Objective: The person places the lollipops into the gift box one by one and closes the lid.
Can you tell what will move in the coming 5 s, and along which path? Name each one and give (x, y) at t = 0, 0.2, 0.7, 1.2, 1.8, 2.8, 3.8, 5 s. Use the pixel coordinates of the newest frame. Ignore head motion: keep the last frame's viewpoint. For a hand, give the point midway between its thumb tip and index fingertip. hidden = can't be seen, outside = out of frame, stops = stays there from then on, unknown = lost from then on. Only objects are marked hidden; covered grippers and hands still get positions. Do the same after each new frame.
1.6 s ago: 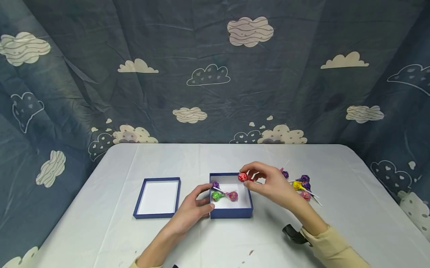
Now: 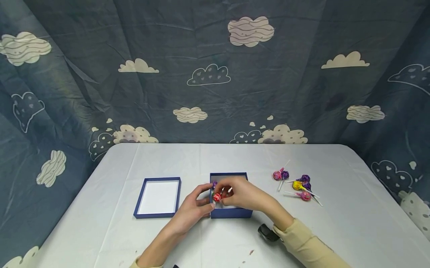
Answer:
right hand: (224, 198) (223, 200) (223, 202) (223, 202) (222, 196) (249, 180) (276, 170) (283, 172)

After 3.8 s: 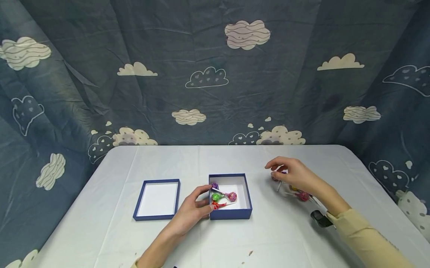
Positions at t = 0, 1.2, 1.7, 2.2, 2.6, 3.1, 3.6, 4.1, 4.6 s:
pink lollipop: (274, 176) (277, 173) (277, 173) (276, 167) (275, 163) (272, 164) (262, 172) (246, 177) (229, 183)
right hand: (274, 171) (281, 172) (280, 173) (279, 167) (279, 164) (276, 165) (266, 172) (251, 177) (235, 183)

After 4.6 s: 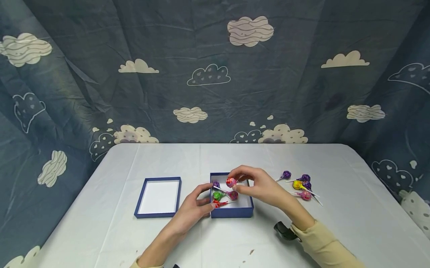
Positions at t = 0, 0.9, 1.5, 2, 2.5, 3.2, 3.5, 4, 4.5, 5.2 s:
pink lollipop: (231, 182) (225, 191) (226, 196) (224, 201) stops
right hand: (236, 182) (231, 192) (233, 197) (232, 195) (231, 187) (256, 176) (271, 177) (293, 181) (305, 190) (309, 196)

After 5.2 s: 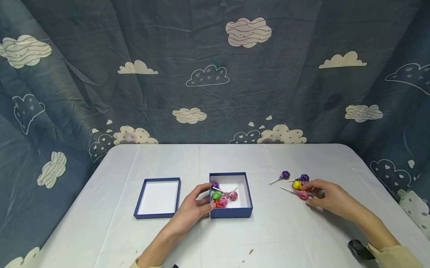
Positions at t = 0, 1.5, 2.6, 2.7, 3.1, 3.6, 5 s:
pink lollipop: (304, 195) (295, 182) (277, 177) (276, 176) (267, 176) (259, 177) (224, 179)
right hand: (307, 195) (297, 181) (282, 177) (280, 177) (271, 176) (262, 177) (227, 179)

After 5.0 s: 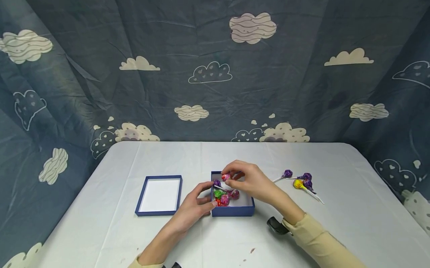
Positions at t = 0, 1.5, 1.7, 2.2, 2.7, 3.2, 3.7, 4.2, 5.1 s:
right hand: (230, 178) (228, 185) (228, 185) (228, 184) (228, 184) (229, 185) (230, 182) (231, 179) (251, 173)

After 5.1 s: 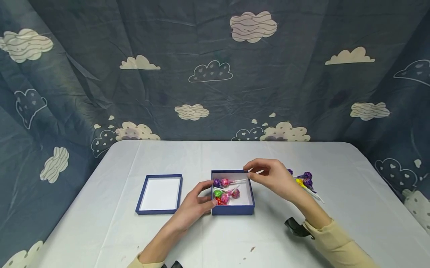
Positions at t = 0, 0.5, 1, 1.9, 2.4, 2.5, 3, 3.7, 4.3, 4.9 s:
yellow lollipop: (299, 182) hidden hidden (298, 184) (298, 184) (298, 184) (298, 185) (289, 181) (276, 182) (259, 178)
right hand: (251, 172) (269, 171) (287, 172) (304, 182) (303, 184) (303, 185) (301, 185) (294, 181) (281, 183) (264, 180)

